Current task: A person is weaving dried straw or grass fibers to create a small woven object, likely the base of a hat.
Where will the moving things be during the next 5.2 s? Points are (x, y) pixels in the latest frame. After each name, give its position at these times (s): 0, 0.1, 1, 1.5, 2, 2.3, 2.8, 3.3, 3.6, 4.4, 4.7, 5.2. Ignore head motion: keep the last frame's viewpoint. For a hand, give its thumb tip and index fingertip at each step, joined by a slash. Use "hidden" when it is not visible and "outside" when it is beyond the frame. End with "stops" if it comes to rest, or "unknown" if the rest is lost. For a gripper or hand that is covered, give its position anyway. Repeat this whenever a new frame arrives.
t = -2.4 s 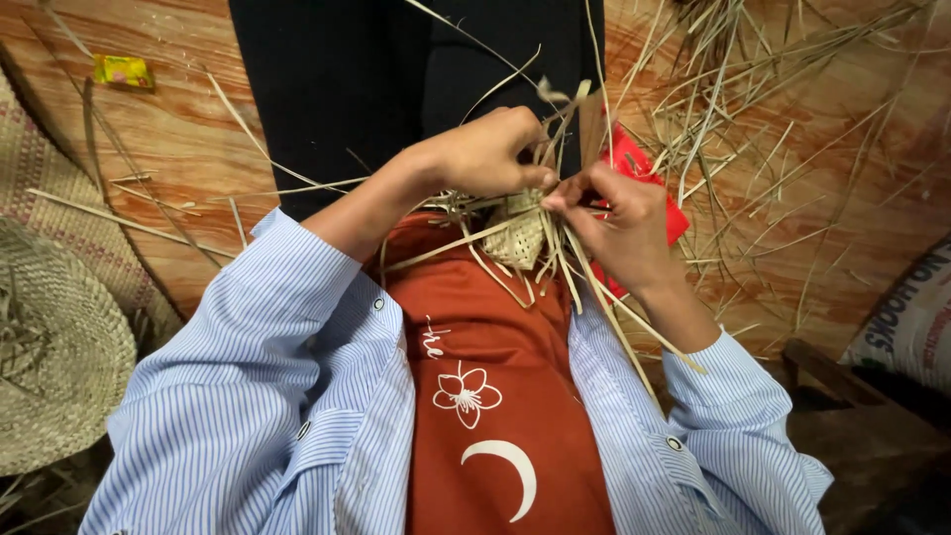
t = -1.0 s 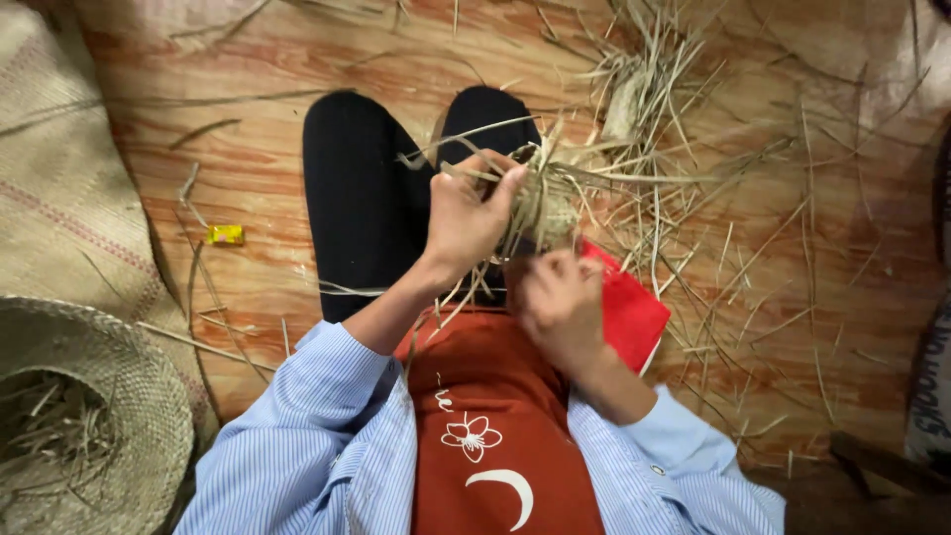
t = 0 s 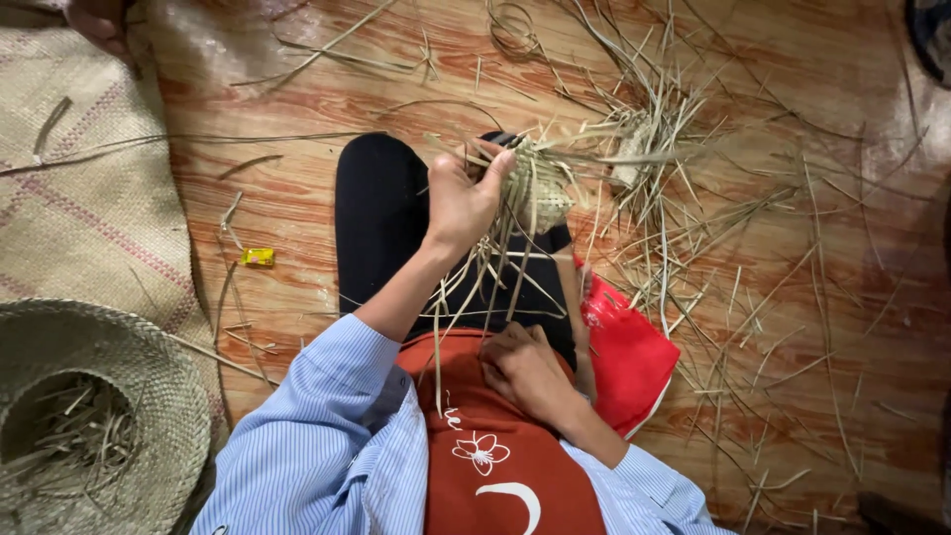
small woven straw piece with loose strands: (535, 187) (536, 187) (533, 333) (534, 333) (555, 333) (548, 337) (551, 331) (537, 335) (527, 330) (500, 317) stops
left hand: (508, 158)/(508, 156) (510, 159)/(509, 157) (550, 296)/(547, 297) (524, 269)/(505, 259) (552, 328)/(554, 324) (531, 327)/(539, 326) (537, 321)/(536, 326) (527, 318)/(541, 319) (517, 312)/(527, 313) (516, 286)/(509, 275) (511, 271)/(513, 271) (525, 293)/(528, 293)
right hand: (476, 362)/(487, 364) (478, 365)/(491, 366) (554, 308)/(556, 301) (563, 322)/(566, 306) (573, 331)/(569, 312) (570, 331)/(569, 312) (563, 327)/(567, 308) (559, 317)/(564, 304) (550, 316)/(552, 302) (542, 260)/(530, 228) (532, 282)/(519, 249) (536, 292)/(527, 284)

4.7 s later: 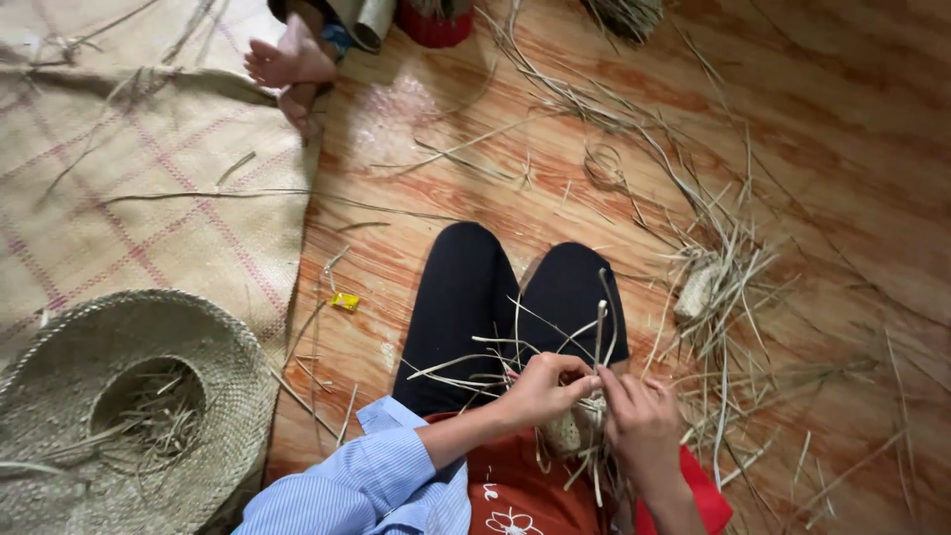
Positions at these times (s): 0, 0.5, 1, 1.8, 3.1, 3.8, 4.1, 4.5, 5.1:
small woven straw piece with loose strands: (574, 427) (576, 425) (582, 426) (608, 442) (602, 436) (599, 442) (602, 443) (609, 439) (615, 443)
left hand: (593, 382)/(594, 383) (605, 407)/(606, 407) (610, 398)/(611, 399) (602, 432)/(602, 428) (586, 428)/(589, 426) (590, 428)/(591, 426) (587, 427)/(589, 426) (595, 427)/(595, 424) (605, 426)/(607, 429)
right hand: (610, 399)/(603, 364) (613, 409)/(605, 399) (632, 412)/(628, 407) (645, 451)/(644, 446) (636, 447)/(638, 446) (627, 442)/(632, 451) (639, 443)/(637, 442) (632, 443)/(635, 440) (641, 445)/(656, 441)

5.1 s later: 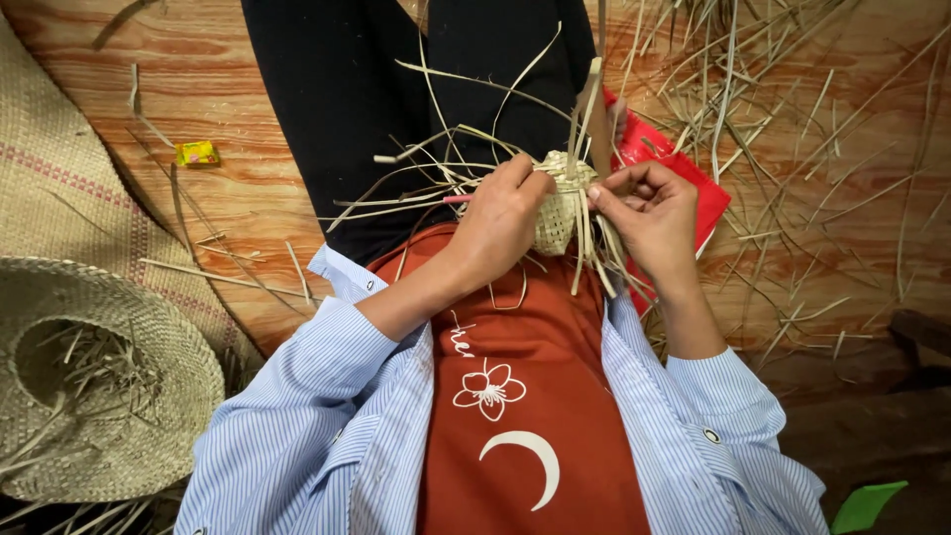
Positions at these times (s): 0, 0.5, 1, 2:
left hand: (544, 190)/(547, 192) (534, 201)/(546, 199) (536, 203)/(553, 202) (520, 218)/(549, 207)
right hand: (594, 193)/(611, 179) (583, 197)/(587, 181) (589, 205)/(594, 194) (592, 210)/(586, 199)

